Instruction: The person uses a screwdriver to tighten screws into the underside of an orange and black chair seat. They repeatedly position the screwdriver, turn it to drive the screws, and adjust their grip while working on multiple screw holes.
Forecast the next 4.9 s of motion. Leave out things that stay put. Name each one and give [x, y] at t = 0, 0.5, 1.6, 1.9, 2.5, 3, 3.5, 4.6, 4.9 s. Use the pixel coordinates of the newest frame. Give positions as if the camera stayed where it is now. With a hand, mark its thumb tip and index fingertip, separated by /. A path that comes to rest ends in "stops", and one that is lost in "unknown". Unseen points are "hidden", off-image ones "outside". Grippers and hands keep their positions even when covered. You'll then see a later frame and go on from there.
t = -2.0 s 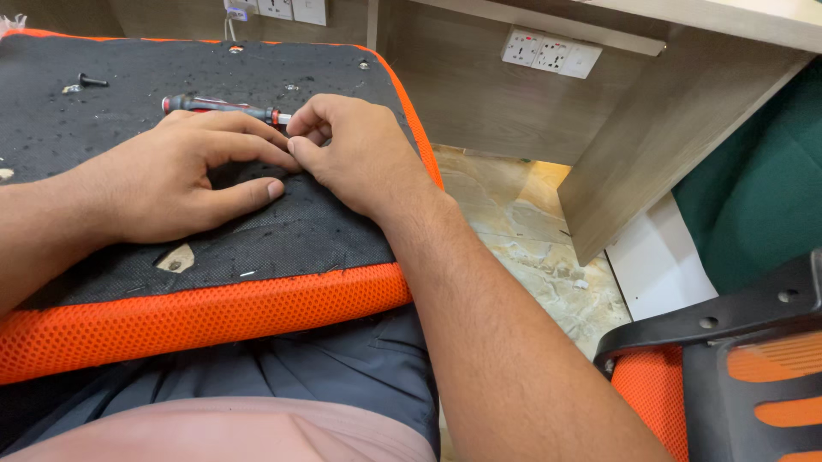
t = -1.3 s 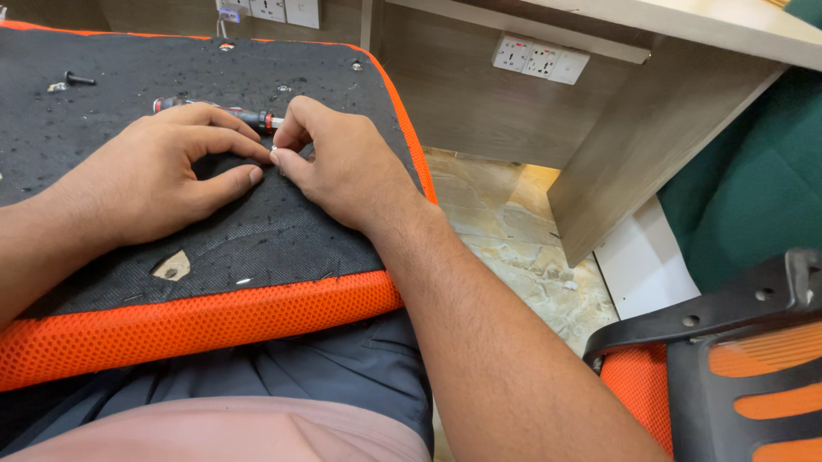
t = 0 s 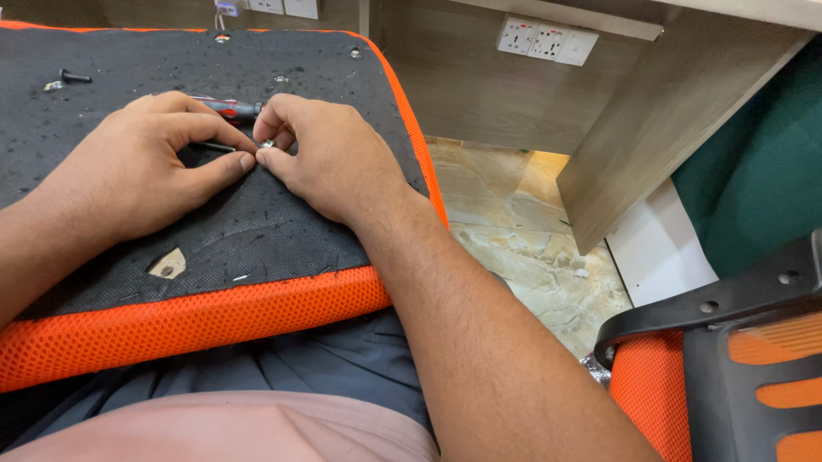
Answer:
red and black screwdriver: [256, 112] [256, 112] [262, 116] [266, 15] [280, 28] [266, 25] [260, 34] [265, 30] [278, 29]
left hand: [241, 168]/[245, 151] [241, 172]/[247, 152] [277, 169]/[269, 151] [275, 164]/[257, 157] [276, 167]/[263, 158] [274, 166]/[264, 162] [277, 164]/[261, 153] [243, 159]/[253, 140] [238, 157]/[235, 145]
right hand: [260, 156]/[265, 137] [266, 156]/[284, 144] [286, 148]/[283, 119] [273, 37]/[254, 40] [272, 60]/[257, 60] [267, 63]/[252, 57] [245, 85]/[259, 75] [251, 89]/[262, 77] [266, 80]/[246, 61]

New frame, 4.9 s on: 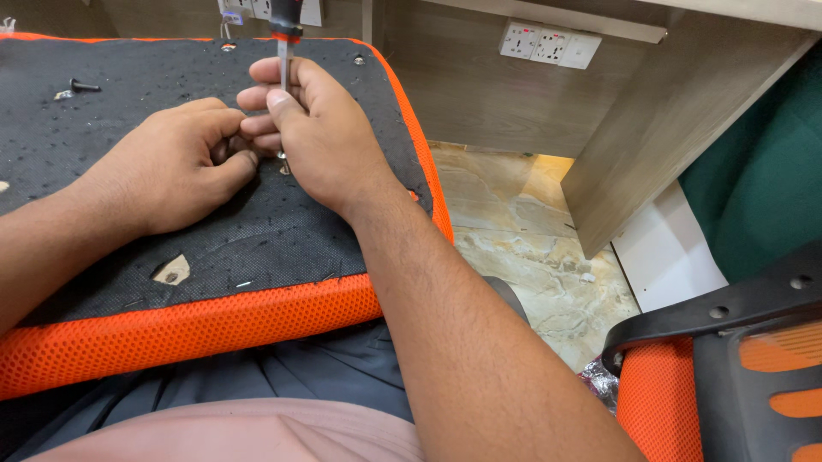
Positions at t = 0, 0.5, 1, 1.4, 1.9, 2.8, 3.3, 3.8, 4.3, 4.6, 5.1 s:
red and black screwdriver: [285, 38] [272, 38] [270, 33] [295, 41] [280, 38] [260, 39] [278, 39] [271, 45] [275, 50] [282, 46] [270, 51]
right hand: [274, 89]/[254, 70] [268, 89]/[253, 71] [268, 87]/[253, 62] [277, 87]/[259, 59] [270, 89]/[256, 72] [266, 88]/[259, 74] [267, 99]/[268, 84] [260, 95]/[266, 87] [260, 90]/[245, 80] [264, 98]/[270, 95] [255, 89]/[249, 87]

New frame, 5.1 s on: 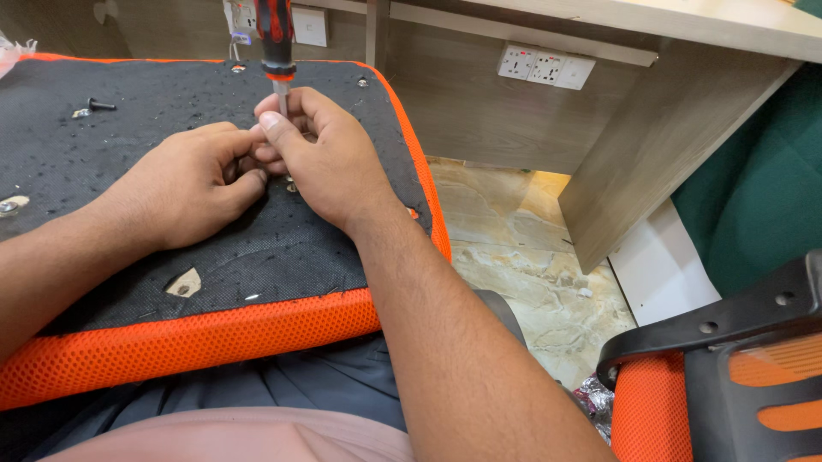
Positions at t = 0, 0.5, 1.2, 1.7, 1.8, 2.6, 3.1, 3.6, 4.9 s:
red and black screwdriver: [279, 77] [278, 73] [293, 73] [294, 81] [294, 80] [299, 77] [311, 84] [297, 77] [292, 81]
left hand: [258, 182]/[261, 167] [257, 183]/[259, 169] [256, 182]/[250, 173] [257, 184]/[252, 171] [258, 184]/[260, 170] [276, 192]/[269, 187] [277, 187]/[266, 187] [227, 183]/[224, 178] [222, 183]/[220, 178]
right hand: [264, 112]/[258, 110] [268, 107]/[259, 101] [275, 112]/[270, 102] [276, 117]/[262, 105] [274, 118]/[271, 112] [288, 108]/[271, 97] [284, 110]/[269, 93] [286, 116]/[279, 108] [277, 123]/[272, 105]

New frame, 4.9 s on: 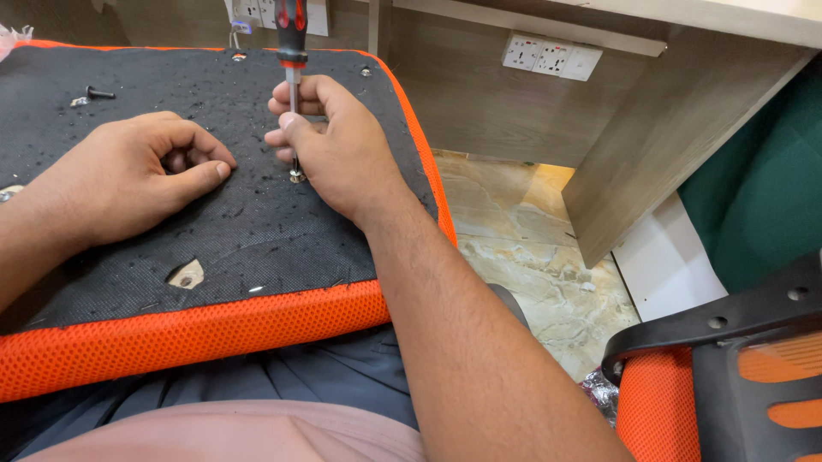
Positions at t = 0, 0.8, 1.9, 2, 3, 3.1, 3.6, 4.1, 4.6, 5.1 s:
right hand: [277, 109]/[272, 90] [269, 112]/[269, 105] [284, 121]/[282, 111] [279, 120]/[282, 110] [273, 114]/[261, 103] [274, 120]/[276, 110] [278, 119]/[287, 118] [280, 124]/[294, 123] stops

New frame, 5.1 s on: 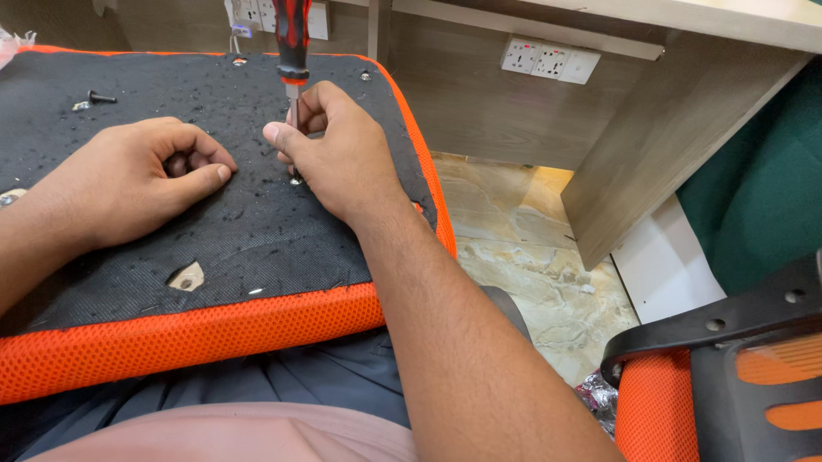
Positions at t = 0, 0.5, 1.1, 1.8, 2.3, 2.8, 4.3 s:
red and black screwdriver: [293, 81] [294, 80] [287, 79] [277, 80] [262, 75] [269, 72] [292, 60]
left hand: [223, 176]/[221, 174] [226, 174]/[221, 173] [225, 176]/[223, 173] [249, 151]/[256, 150] [278, 122]/[287, 128] [286, 132]/[292, 149] [289, 148]/[293, 157]
right hand: [275, 131]/[293, 127] [276, 123]/[277, 115] [285, 123]/[270, 115] [267, 131]/[278, 123] [282, 143]/[295, 138] [251, 32]/[235, 4] [278, 47]/[267, 8]

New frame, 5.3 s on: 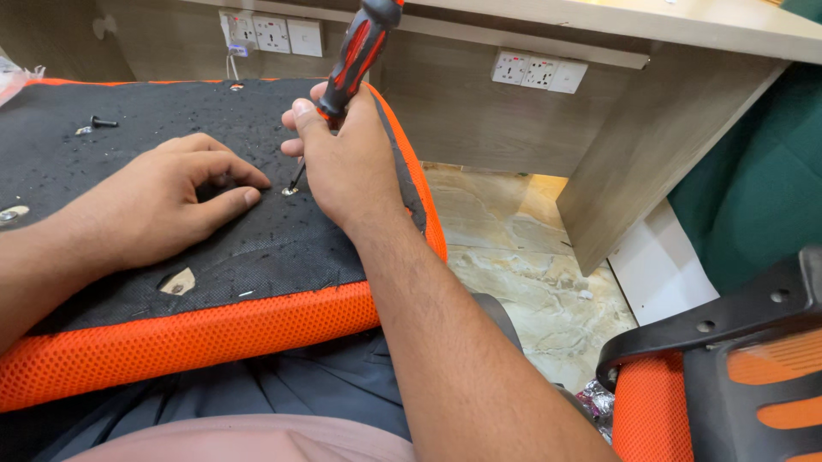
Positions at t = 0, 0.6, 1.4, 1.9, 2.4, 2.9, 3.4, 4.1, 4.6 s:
red and black screwdriver: [326, 117] [235, 172] [256, 138] [271, 133] [274, 137] [268, 138] [270, 140] [297, 118] [266, 110]
orange and black chair seat: [203, 212] [208, 202] [205, 181] [214, 179] stops
long black screw: hidden [149, 205] [151, 177] [191, 182] [247, 214] [249, 201] [252, 208] [217, 207] [217, 213]
left hand: [256, 202]/[259, 187] [156, 225]/[162, 200] [172, 196]/[169, 163] [202, 204]/[209, 178] [201, 200]/[205, 185] [241, 212]/[254, 188] [241, 220]/[256, 201] [212, 207]/[217, 193] [199, 198]/[212, 187]
right hand: [302, 103]/[316, 94] [205, 182]/[226, 166] [237, 144]/[253, 135] [245, 135]/[268, 132] [250, 139]/[270, 134] [247, 147]/[265, 138] [249, 150]/[268, 142] [258, 95]/[276, 103] [251, 112]/[268, 76]

